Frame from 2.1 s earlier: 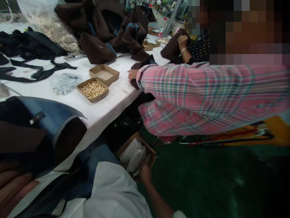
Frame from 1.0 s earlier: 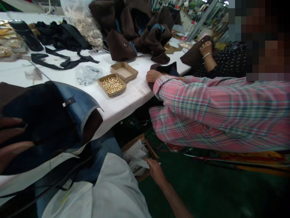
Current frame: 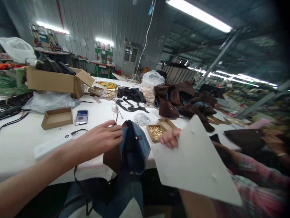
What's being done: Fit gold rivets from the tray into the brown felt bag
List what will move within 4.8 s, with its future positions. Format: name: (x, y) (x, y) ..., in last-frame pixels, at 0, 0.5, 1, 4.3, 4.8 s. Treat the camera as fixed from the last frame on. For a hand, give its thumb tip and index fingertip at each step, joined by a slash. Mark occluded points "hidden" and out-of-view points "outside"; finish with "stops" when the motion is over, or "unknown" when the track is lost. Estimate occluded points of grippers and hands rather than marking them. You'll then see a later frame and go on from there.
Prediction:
brown felt bag with blue lining: (129, 148) (118, 150) (123, 146) (131, 151) (129, 155)
white base insert board: (194, 162) (124, 138) (123, 147) hidden hidden
left hand: (115, 140)/(121, 141) (104, 140)/(108, 139) (92, 142)/(103, 142) (113, 147)/(111, 151) (117, 163)/(115, 157)
right hand: (184, 136)/(171, 142) (129, 127)/(129, 131) (125, 133)/(127, 140) (119, 143)/(120, 141) (116, 146)/(115, 147)

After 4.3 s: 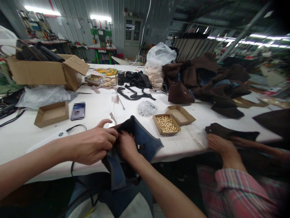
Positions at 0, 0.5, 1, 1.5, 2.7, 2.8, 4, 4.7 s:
brown felt bag with blue lining: (131, 151) (128, 155) (124, 154) (122, 160) (125, 155) (125, 155) (122, 151) (112, 157)
left hand: (104, 150)/(101, 157) (110, 172)/(108, 162) (94, 148)/(93, 159) (113, 145)/(106, 138) (105, 138)/(108, 134) (105, 138)/(108, 134) (109, 150)/(113, 143) (91, 161)/(89, 153)
right hand: (118, 140)/(119, 137) (115, 143)/(115, 143) (118, 145)/(116, 148) (116, 143)/(116, 146) (116, 141)/(110, 144) (115, 142)/(110, 144) (114, 130)/(113, 132) (111, 137)/(110, 142)

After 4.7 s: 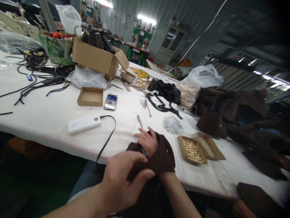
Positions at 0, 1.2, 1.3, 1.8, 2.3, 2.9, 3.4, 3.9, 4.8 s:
brown felt bag with blue lining: (150, 167) (161, 186) (161, 186) (167, 193) (167, 189) (165, 190) (163, 194) (172, 200) hidden
left hand: (149, 169)/(145, 159) (142, 175)/(156, 170) (142, 177)/(156, 172) (147, 185)/(155, 190) (160, 198)/(163, 184) (154, 194)/(158, 195) (149, 189)/(157, 198) (162, 185)/(168, 177) (207, 151)/(204, 153)
right hand: (139, 141)/(137, 145) (172, 178)/(165, 177) unknown

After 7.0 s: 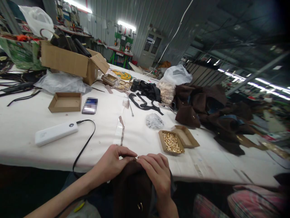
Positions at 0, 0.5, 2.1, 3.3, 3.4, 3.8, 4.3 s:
brown felt bag with blue lining: (136, 189) (131, 187) (145, 167) (137, 160) (138, 160) (135, 160) (135, 161)
left hand: (134, 158)/(139, 157) (131, 161)/(136, 161) (141, 170)/(143, 151) (122, 133)/(130, 130) (123, 131)/(129, 130) (127, 134)/(129, 133) (131, 129)/(130, 126)

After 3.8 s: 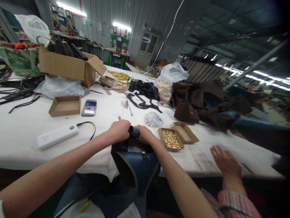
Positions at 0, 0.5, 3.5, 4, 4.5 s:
brown felt bag with blue lining: (135, 159) (135, 159) (138, 204) (130, 168) (132, 155)
left hand: (126, 133)/(128, 133) (128, 128)/(128, 126) outside/(142, 196) (134, 154)/(136, 142) unknown
right hand: (136, 136)/(134, 135) (140, 141)/(137, 136) unknown

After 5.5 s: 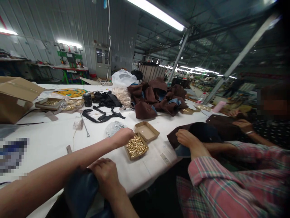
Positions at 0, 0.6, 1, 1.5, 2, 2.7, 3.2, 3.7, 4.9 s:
brown felt bag with blue lining: (84, 195) outside outside outside outside outside (82, 201) (69, 208) (67, 208)
white base insert board: hidden hidden hidden hidden hidden hidden (92, 187) (74, 209) (73, 215)
left hand: (131, 138)/(131, 141) (72, 186)/(78, 182) outside/(73, 209) outside/(67, 216) outside/(64, 216) (49, 215)/(72, 178) (61, 199)/(55, 164) (65, 217)/(68, 209) unknown
right hand: (90, 171)/(88, 169) (80, 197)/(74, 194) outside outside outside (101, 176)/(97, 176) (109, 165)/(110, 157) (81, 183)/(76, 185) (60, 204)/(60, 197)

